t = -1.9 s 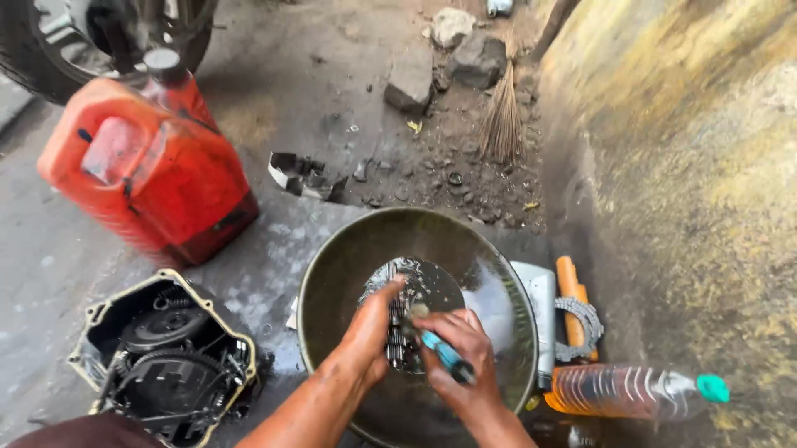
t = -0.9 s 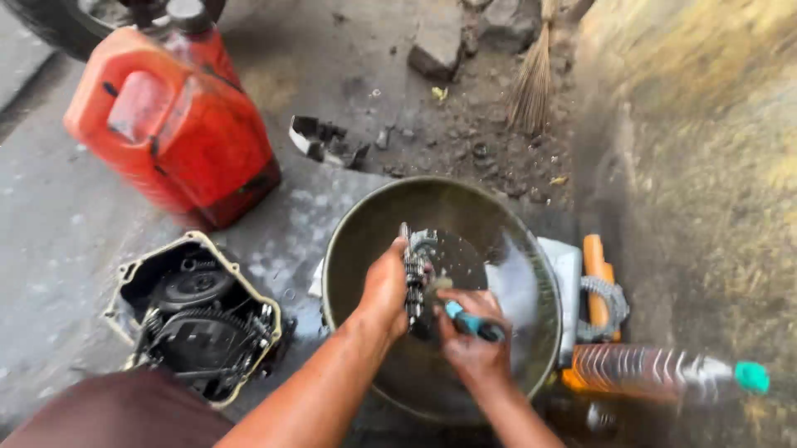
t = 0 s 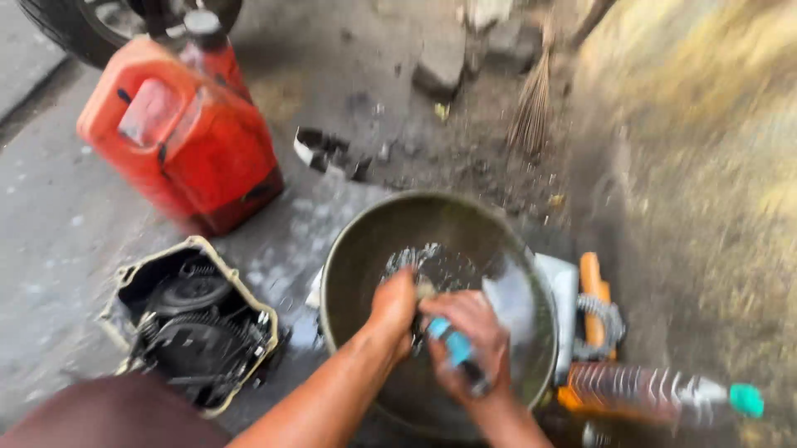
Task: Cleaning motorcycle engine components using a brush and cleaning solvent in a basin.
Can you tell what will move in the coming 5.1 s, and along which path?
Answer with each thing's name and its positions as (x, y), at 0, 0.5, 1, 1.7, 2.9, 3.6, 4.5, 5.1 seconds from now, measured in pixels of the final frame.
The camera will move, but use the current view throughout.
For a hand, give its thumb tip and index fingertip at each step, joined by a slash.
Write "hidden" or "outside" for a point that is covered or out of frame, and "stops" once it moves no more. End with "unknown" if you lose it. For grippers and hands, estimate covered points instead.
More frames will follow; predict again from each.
metal gear shaft: (417, 321) (409, 334) (419, 316) (401, 351) (411, 339) (424, 344) (392, 335) (423, 334)
blue-handled brush: (450, 340) (454, 345) (510, 332) (449, 338) (497, 318) (497, 316) (464, 340) (498, 317)
left hand: (404, 278)/(426, 288) (414, 264)/(433, 280) (410, 269)/(426, 283) (407, 310)/(417, 325) (401, 317)/(414, 337) (410, 312)/(410, 341) (399, 314)/(403, 329) (409, 300)/(405, 323)
right hand: (425, 336)/(425, 319) (430, 338)/(435, 328) (440, 334)/(457, 322) (438, 347)/(445, 344) (452, 328)/(452, 336) (443, 333)/(439, 330) (442, 336)/(445, 344) (440, 328)/(441, 333)

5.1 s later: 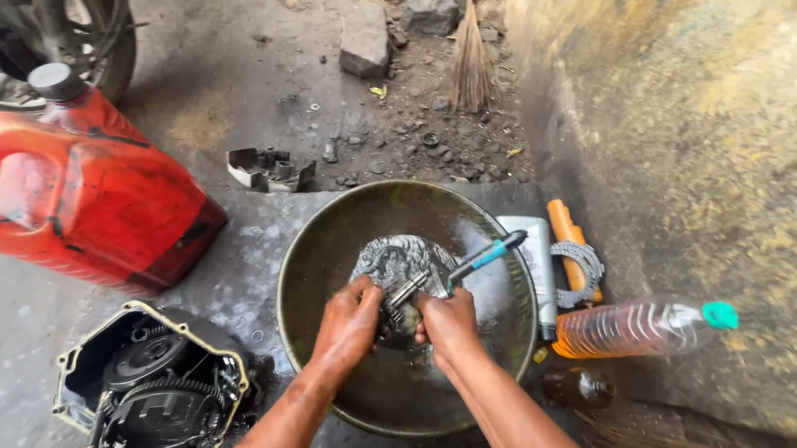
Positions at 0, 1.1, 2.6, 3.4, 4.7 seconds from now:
metal gear shaft: (395, 310) (374, 308) (358, 302) (335, 333) (358, 327)
blue-handled brush: (458, 274) (438, 287) hidden (386, 270) (386, 270)
small grimy solvent bottle: (578, 387) (578, 387) hidden hidden outside
left hand: (370, 281)/(375, 303) (366, 279)/(384, 295) (349, 250)/(363, 267) (336, 299)/(362, 320) (358, 296)/(378, 317)
right hand: (413, 298)/(414, 303) (394, 306)/(401, 297) unknown

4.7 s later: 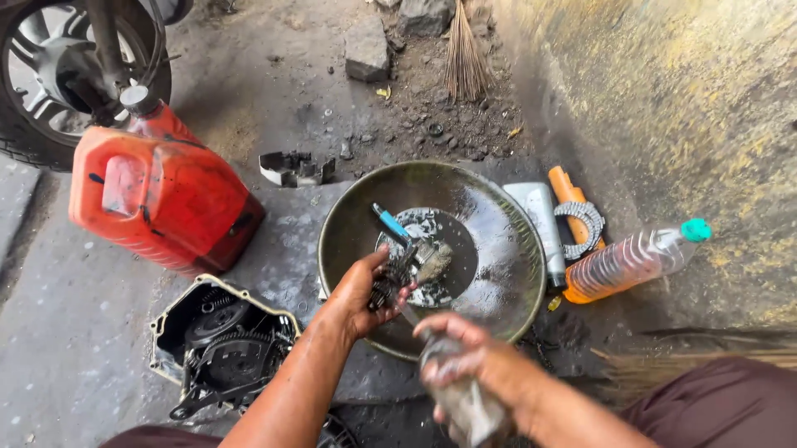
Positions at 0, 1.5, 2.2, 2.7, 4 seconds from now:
metal gear shaft: (391, 279) (421, 281) (423, 288) (423, 295) (416, 309)
small grimy solvent bottle: (461, 389) (498, 351) (501, 348) (492, 367) (493, 371)
left hand: (389, 252)/(406, 270) (428, 259)/(428, 277) (420, 268)/(434, 281) (434, 263)/(442, 273) (432, 278)/(442, 269)
right hand: (439, 371)/(424, 327) (466, 354)/(444, 315) (465, 342)/(443, 305) stops

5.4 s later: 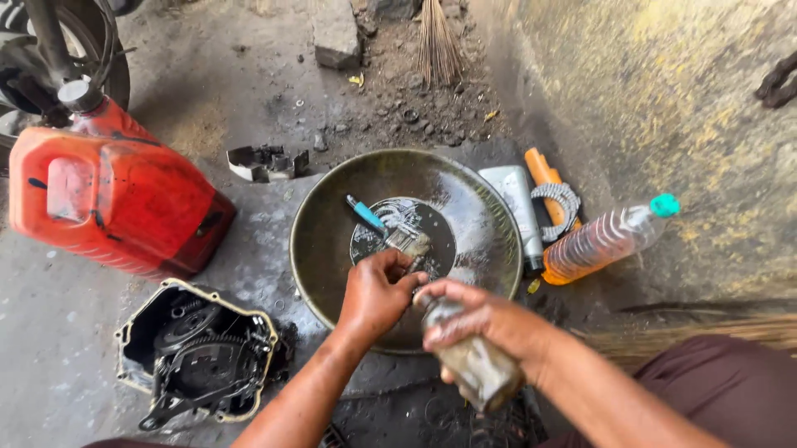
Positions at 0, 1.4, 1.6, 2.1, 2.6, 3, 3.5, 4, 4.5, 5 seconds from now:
metal gear shaft: (398, 276) (379, 263) (386, 263) (374, 271) (375, 265) (390, 270) (395, 267) (401, 286) (398, 272) (364, 257)
small grimy solvent bottle: (470, 355) (456, 364) (458, 368) (459, 371) (451, 385) (459, 356) (473, 341) (471, 342) (468, 353) (452, 366)
left hand: (422, 273)/(407, 263) (372, 236)/(391, 250) (388, 249)/(406, 263) (361, 238)/(386, 255) (371, 233)/(394, 260) (380, 239)/(405, 259) (392, 242)/(404, 261) (417, 261)/(402, 259) (414, 273)/(405, 261) (354, 226)/(371, 244)
right hand: (442, 325)/(424, 290) (432, 325)/(417, 286) (431, 338)/(413, 296) (427, 343)/(410, 312) (421, 354)/(405, 316) (421, 357)/(399, 317) (435, 334)/(415, 298) (439, 326)/(426, 287) (439, 324)/(421, 287) (429, 348)/(406, 306)

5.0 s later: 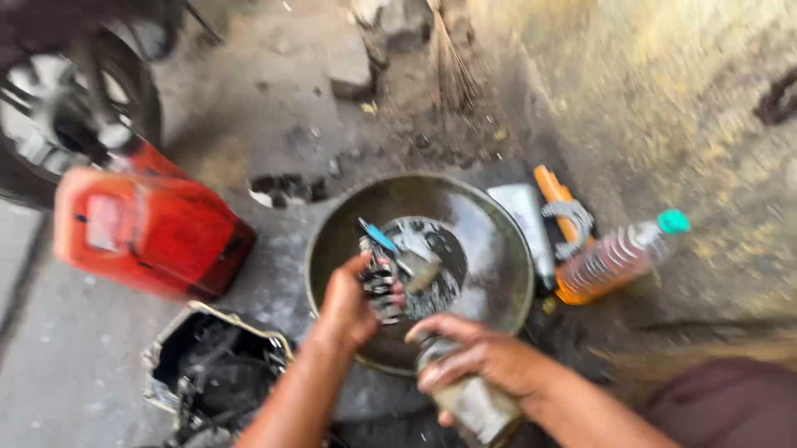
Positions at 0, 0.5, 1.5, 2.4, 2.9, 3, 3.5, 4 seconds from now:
metal gear shaft: (380, 284) (391, 294) (423, 248) (398, 241) (418, 225) (427, 191) (439, 260) (376, 266)
small grimy solvent bottle: (467, 393) (454, 419) (554, 299) (575, 331) (575, 331) (575, 331) (575, 331) hidden
left hand: (370, 254)/(386, 270) (384, 262)/(410, 283) (433, 231)/(433, 230) (399, 218)/(407, 229) (435, 200)/(422, 212) (437, 145)/(429, 158) (430, 235)/(420, 237) (380, 269)/(381, 247)
right hand: (443, 375)/(420, 333) (427, 386)/(408, 346) (538, 303)/(562, 260) (542, 291)/(549, 254) (517, 233)/(533, 204) (534, 232)/(552, 200) (578, 200)/(595, 178) (565, 208)/(579, 188)

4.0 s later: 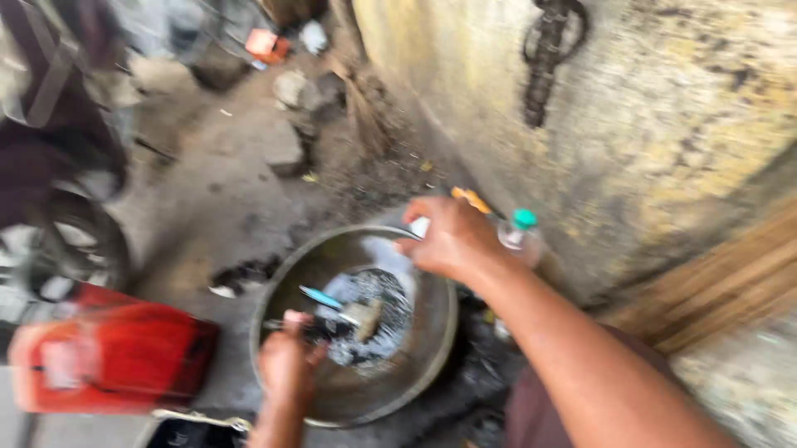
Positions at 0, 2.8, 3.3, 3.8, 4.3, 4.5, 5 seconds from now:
metal gear shaft: (314, 329) outside hidden hidden hidden hidden hidden
blue-handled brush: (344, 311) (344, 311) (344, 311) (344, 311) (432, 303) (420, 310) (411, 336)
small dark round engine part: hidden hidden hidden hidden (392, 294) (364, 296) (343, 313)
left hand: (318, 330)/(315, 310) outside (79, 395)/(71, 385) (373, 299)/(365, 310) (397, 311)/(387, 279) (369, 301)/(353, 277) (340, 309)/(344, 300)

